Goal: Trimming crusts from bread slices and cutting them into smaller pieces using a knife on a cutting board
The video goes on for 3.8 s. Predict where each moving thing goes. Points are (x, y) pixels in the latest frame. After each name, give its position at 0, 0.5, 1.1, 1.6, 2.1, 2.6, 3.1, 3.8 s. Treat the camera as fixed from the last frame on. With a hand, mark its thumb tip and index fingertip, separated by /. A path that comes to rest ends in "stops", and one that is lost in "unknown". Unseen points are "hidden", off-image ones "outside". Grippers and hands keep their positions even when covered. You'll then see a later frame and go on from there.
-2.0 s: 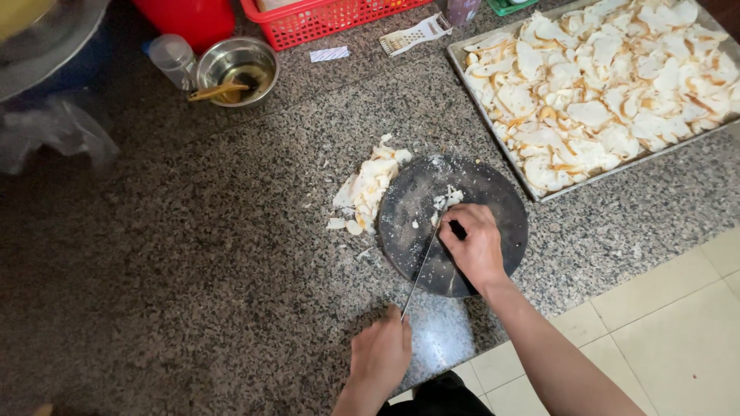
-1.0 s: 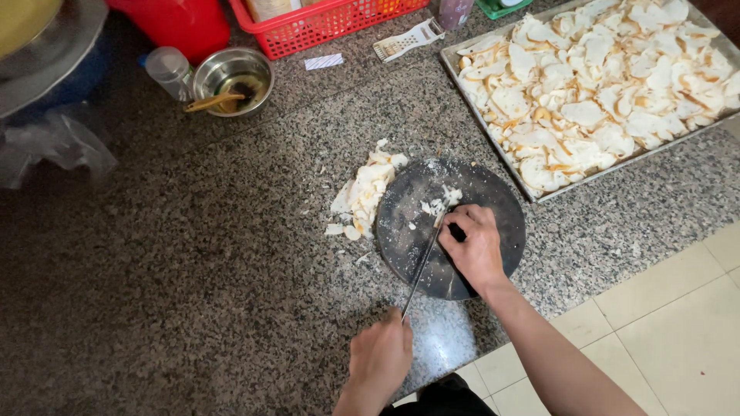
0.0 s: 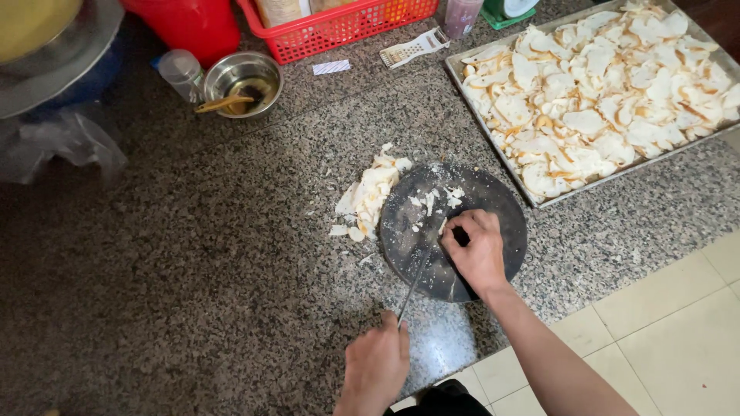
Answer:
long kitchen knife with black handle: (416, 281) (421, 289) (406, 277) (429, 269) (385, 259) (314, 290) (299, 284) (202, 316)
small white bread scraps: (444, 216) (444, 207) (433, 197) (433, 197) (436, 193) hidden hidden hidden
left hand: (406, 329)/(394, 321) (413, 338)/(403, 339) (403, 328)/(394, 325) (417, 307)/(401, 310) (393, 290)/(388, 306) (327, 310)/(321, 322) (307, 310)/(301, 311) (220, 347)/(220, 371)
right hand: (449, 232)/(448, 231) (449, 229)/(448, 228) (447, 229)/(448, 227) (471, 211)/(474, 216) (465, 192)/(483, 172) (364, 177)/(367, 156) (353, 194)/(389, 170) (248, 258)/(246, 232)

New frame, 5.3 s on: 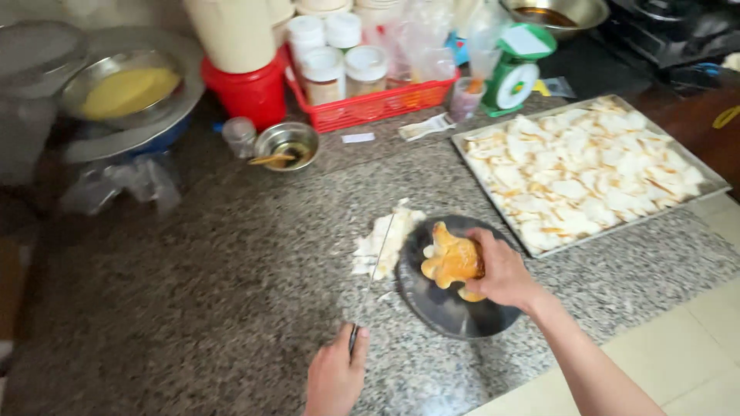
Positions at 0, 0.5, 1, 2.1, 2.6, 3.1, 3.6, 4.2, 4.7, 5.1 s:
long kitchen knife with black handle: (369, 288) (408, 280) (433, 275) (436, 286) (430, 298) (403, 291) (416, 269) (436, 282) stops
left hand: (365, 331)/(356, 332) (414, 315)/(398, 310) (429, 314)/(413, 303) (429, 333)/(420, 329) (423, 352)/(413, 343) (402, 336)/(391, 333) (415, 311)/(403, 300) (428, 323)/(415, 311) (429, 321)/(423, 322) (429, 315)/(422, 318)
right hand: (469, 286)/(467, 235) (453, 270)/(465, 239) (455, 265)/(464, 241) (449, 258)/(454, 238) (449, 259)/(456, 238) (449, 258)/(460, 238) (459, 258)/(462, 237) (456, 256)/(461, 238) stops

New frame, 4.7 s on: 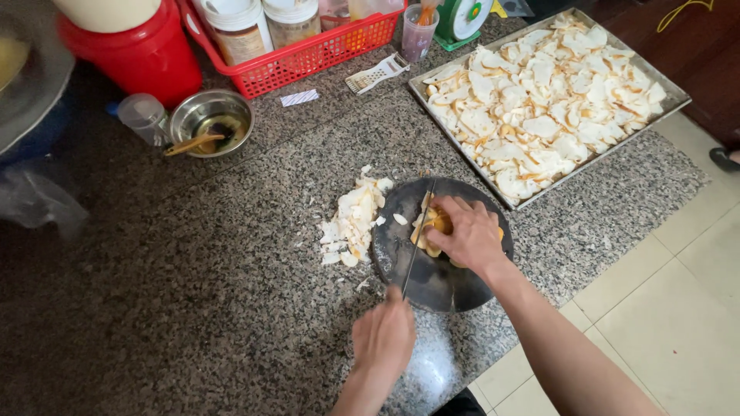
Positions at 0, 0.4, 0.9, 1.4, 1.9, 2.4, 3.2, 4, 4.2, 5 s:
long kitchen knife with black handle: (413, 257) (412, 254) (401, 279) (379, 261) (416, 255) (414, 263) (418, 244) (409, 262) (404, 275) (419, 262)
left hand: (407, 304)/(401, 305) (406, 299)/(399, 301) (395, 341)/(386, 330) (379, 312)/(367, 308) (411, 304)/(397, 293) (409, 312)/(395, 304) (416, 291)/(400, 277) (403, 318)/(389, 301) (398, 336)/(382, 311) (416, 312)/(401, 299)

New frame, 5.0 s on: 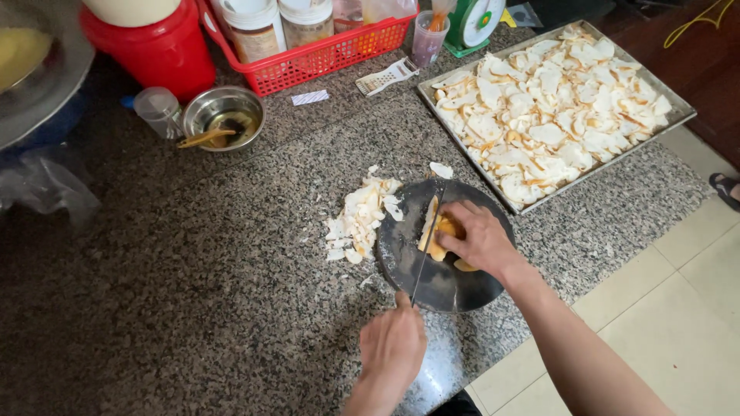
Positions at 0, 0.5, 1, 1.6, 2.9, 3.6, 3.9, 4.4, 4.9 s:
long kitchen knife with black handle: (423, 261) (422, 260) (415, 273) (419, 253) (423, 265) (424, 255) (424, 253) (414, 273) (402, 307)
left hand: (419, 310)/(404, 298) (419, 309)/(405, 301) (409, 327)/(399, 320) (415, 300)/(405, 297) (418, 316)/(400, 298) (418, 304)/(411, 305) (418, 299)/(410, 300) (408, 323)/(393, 306) (394, 367)/(378, 358)

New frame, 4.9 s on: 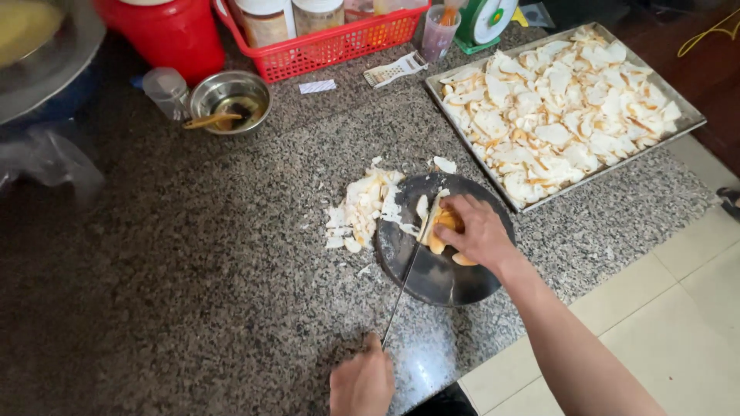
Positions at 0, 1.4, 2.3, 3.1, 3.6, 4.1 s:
long kitchen knife with black handle: (399, 298) (429, 245) (425, 248) (412, 277) (379, 275) (426, 261)
left hand: (388, 357)/(373, 348) (423, 288)/(409, 278) (417, 295)/(408, 294) (402, 330)/(393, 325) (380, 324)/(365, 315) (418, 311)/(405, 301)

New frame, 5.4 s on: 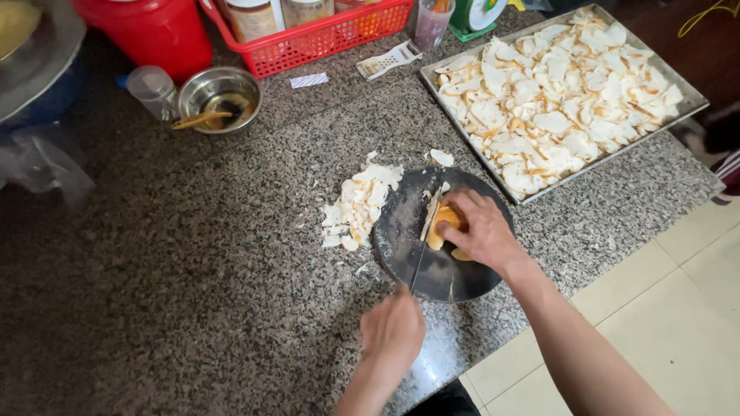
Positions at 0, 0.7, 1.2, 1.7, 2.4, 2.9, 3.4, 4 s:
long kitchen knife with black handle: (421, 255) (408, 284) (396, 296) (427, 256) (421, 267) (422, 257) (423, 247) (408, 286)
left hand: (415, 298)/(408, 304) (403, 341)/(389, 327) (390, 352)/(377, 345) (422, 309)/(405, 290) (415, 319)/(399, 306) (415, 300)/(401, 288) (416, 298)/(403, 282) (402, 347)/(386, 329)

